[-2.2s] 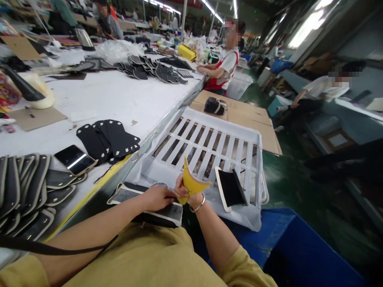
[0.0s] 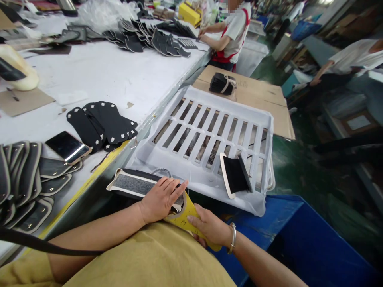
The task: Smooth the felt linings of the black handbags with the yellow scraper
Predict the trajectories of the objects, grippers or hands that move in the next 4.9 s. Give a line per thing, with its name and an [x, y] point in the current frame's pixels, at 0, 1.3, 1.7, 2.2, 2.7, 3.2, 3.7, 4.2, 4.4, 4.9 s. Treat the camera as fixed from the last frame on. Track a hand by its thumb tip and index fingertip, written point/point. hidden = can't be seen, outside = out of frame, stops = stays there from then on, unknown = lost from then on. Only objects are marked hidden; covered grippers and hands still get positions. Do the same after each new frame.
yellow scraper: [191, 218] [187, 209] [188, 203] [214, 194] [204, 190] [209, 177] [206, 178] [205, 222] [203, 236] [212, 181]
left hand: [173, 198]/[187, 183] [176, 217]/[186, 185] [177, 214]/[186, 182] [172, 211]/[179, 182] [174, 208]/[181, 186] [171, 210]/[180, 188] [173, 219]/[182, 189] [178, 217]/[183, 188] stops
right hand: [186, 218]/[189, 218] [185, 212]/[180, 205] [185, 205]/[183, 201] [202, 198]/[203, 193] [193, 185]/[189, 184] [201, 176]/[197, 177] [196, 176]/[192, 177] [207, 213]/[196, 223] [201, 230]/[197, 234] [206, 172]/[198, 179]

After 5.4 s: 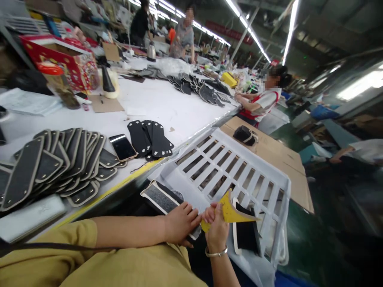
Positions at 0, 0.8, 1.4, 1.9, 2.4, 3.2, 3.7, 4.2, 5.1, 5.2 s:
yellow scraper: [227, 211] [175, 193] [159, 179] [160, 181] [163, 189] [168, 229] [150, 225] [136, 216] [126, 206] [126, 205]
left hand: [193, 248]/[202, 216] [143, 174]/[158, 179] [137, 171]/[156, 179] [144, 178]/[148, 181] [152, 178]/[158, 178] [139, 195]/[149, 180] [141, 195]/[142, 196] [143, 196]/[141, 198] [130, 173]/[145, 173] [133, 170]/[149, 172]
right hand: [219, 203]/[212, 205] [178, 186]/[182, 190] [151, 169]/[158, 172] [148, 172]/[155, 174] [157, 177]/[162, 183] [167, 223]/[170, 226] [150, 208]/[145, 222] [135, 203]/[131, 218] [127, 196]/[123, 208] [127, 195]/[123, 207]

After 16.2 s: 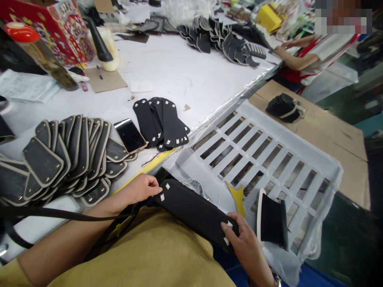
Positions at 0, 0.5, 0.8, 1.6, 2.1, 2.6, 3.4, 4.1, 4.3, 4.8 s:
black handbag with felt lining: [135, 214] [149, 209] [176, 217] [187, 190] [198, 195] [200, 200] [200, 200] [197, 195] [201, 200] [198, 201]
left hand: [162, 189]/[156, 193] [162, 190]/[156, 191] [180, 215]/[184, 206] [191, 223]/[197, 215] [210, 241]/[216, 231] [217, 242]/[232, 239] [220, 249]/[232, 243] [220, 244]/[233, 234] [219, 242]/[230, 236] [208, 243]/[229, 237]
right hand: [224, 222]/[224, 217] [226, 224]/[225, 219] [227, 225]/[226, 221] [235, 232]/[239, 234] [238, 238]/[236, 245] [245, 238]/[242, 247] [234, 249]/[239, 243] [247, 239]/[236, 235] [246, 250]/[240, 236] [234, 253]/[236, 231]

